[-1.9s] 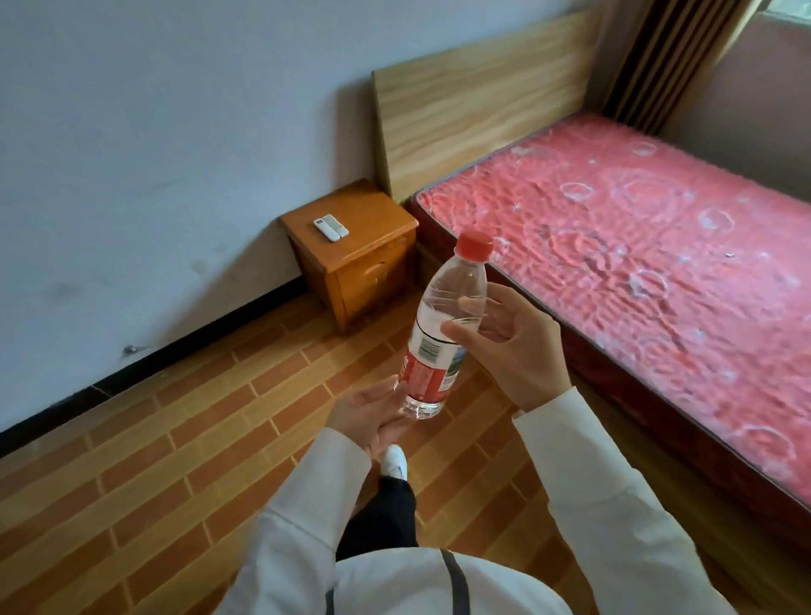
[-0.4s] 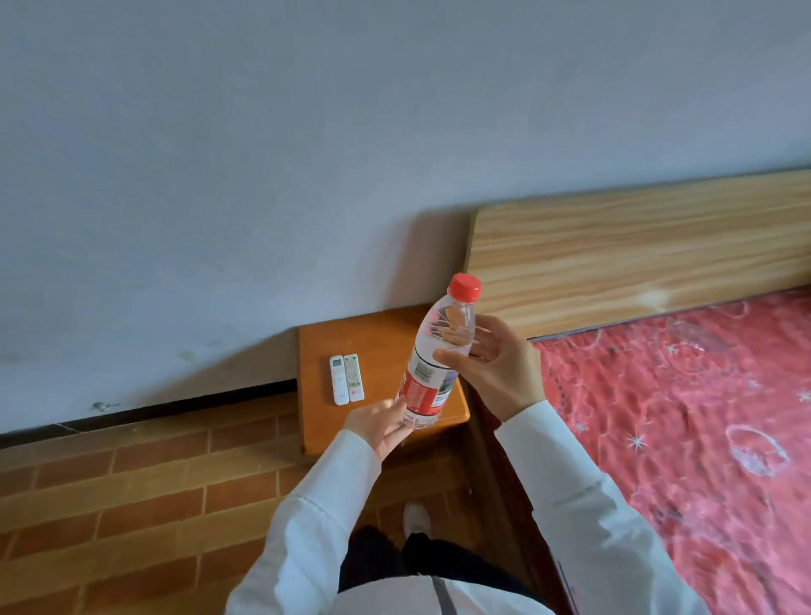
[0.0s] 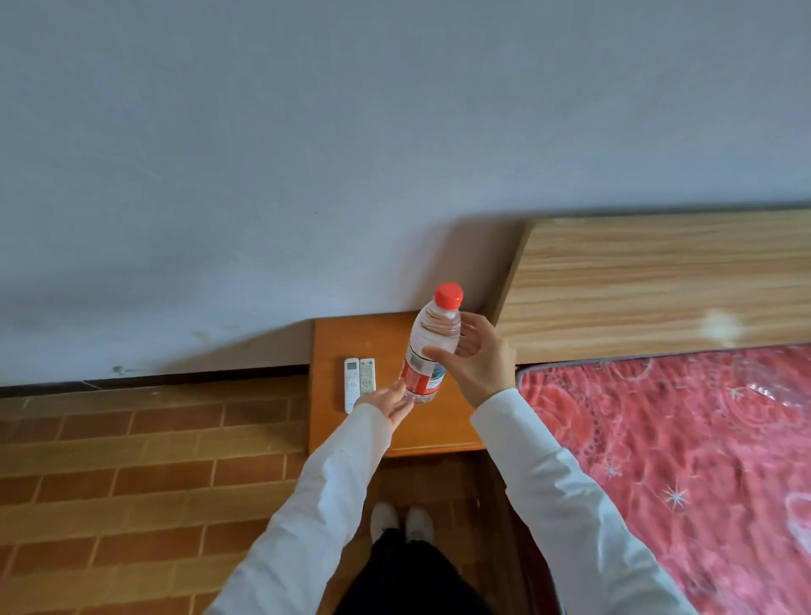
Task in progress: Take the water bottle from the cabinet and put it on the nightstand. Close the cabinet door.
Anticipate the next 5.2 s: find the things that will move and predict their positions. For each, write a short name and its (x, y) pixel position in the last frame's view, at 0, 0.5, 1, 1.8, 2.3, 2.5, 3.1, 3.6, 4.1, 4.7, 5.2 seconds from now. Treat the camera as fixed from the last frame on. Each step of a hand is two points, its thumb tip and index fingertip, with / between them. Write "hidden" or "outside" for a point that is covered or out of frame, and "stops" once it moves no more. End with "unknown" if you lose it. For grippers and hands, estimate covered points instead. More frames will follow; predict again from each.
clear water bottle with red cap: (431, 345) (401, 344) (398, 354) (398, 367) (399, 371) (399, 371) (399, 371) (399, 371) (399, 371) hidden hidden
right hand: (424, 349)/(450, 315) (392, 349)/(410, 325) (391, 365)/(406, 344) (393, 378)/(407, 354) (429, 359)/(436, 333) (438, 346)/(446, 314) (453, 382)/(461, 341) (318, 423)/(316, 373) outside outside unknown

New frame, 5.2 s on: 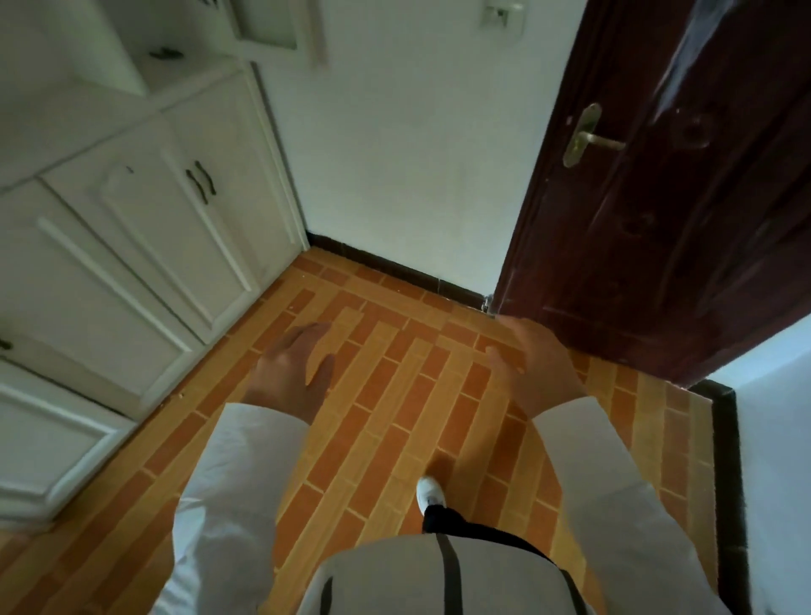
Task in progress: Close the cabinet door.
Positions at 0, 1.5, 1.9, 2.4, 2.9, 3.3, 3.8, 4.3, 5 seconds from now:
white cabinet door with glass panel: (269, 25) (269, 25) (269, 25) (269, 25) (269, 25) (269, 25) (269, 25) (269, 25) outside
left hand: (329, 361)/(328, 328) (248, 104)/(240, 93) (246, 66)/(238, 56) (247, 44)/(237, 34) (237, 36)/(229, 26) (249, 22)/(243, 11) outside outside outside
right hand: (490, 346)/(497, 315) (320, 84)/(319, 75) (303, 49)/(301, 41) (291, 33)/(287, 24) (286, 27)/(284, 20) (291, 12)/(291, 5) outside outside outside

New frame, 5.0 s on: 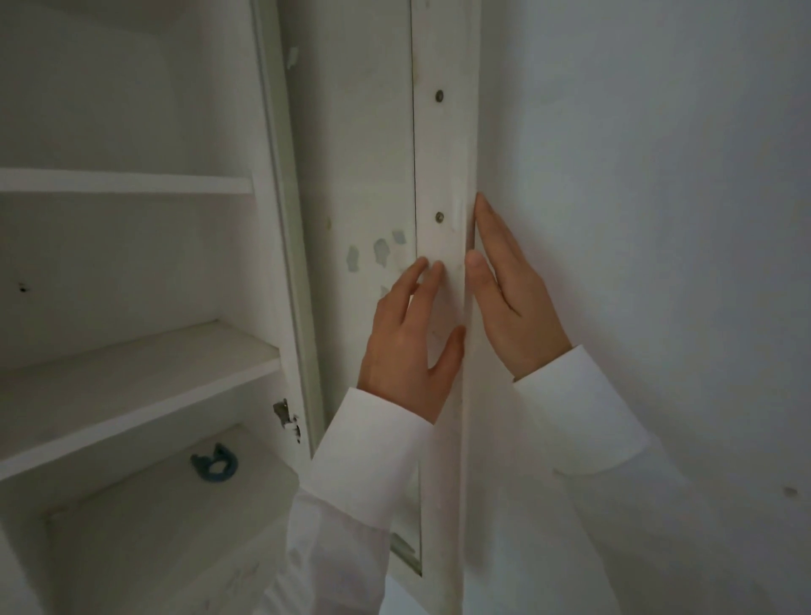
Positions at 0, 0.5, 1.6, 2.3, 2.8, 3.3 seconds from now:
white cabinet door with glass panel: (370, 222) (352, 221) (203, 230) stops
left hand: (458, 324)/(435, 266) (427, 349)/(377, 278) (29, 418)/outside outside outside outside
right hand: (472, 253)/(481, 203) (426, 266)/(430, 201) (35, 376)/(43, 282) outside outside outside

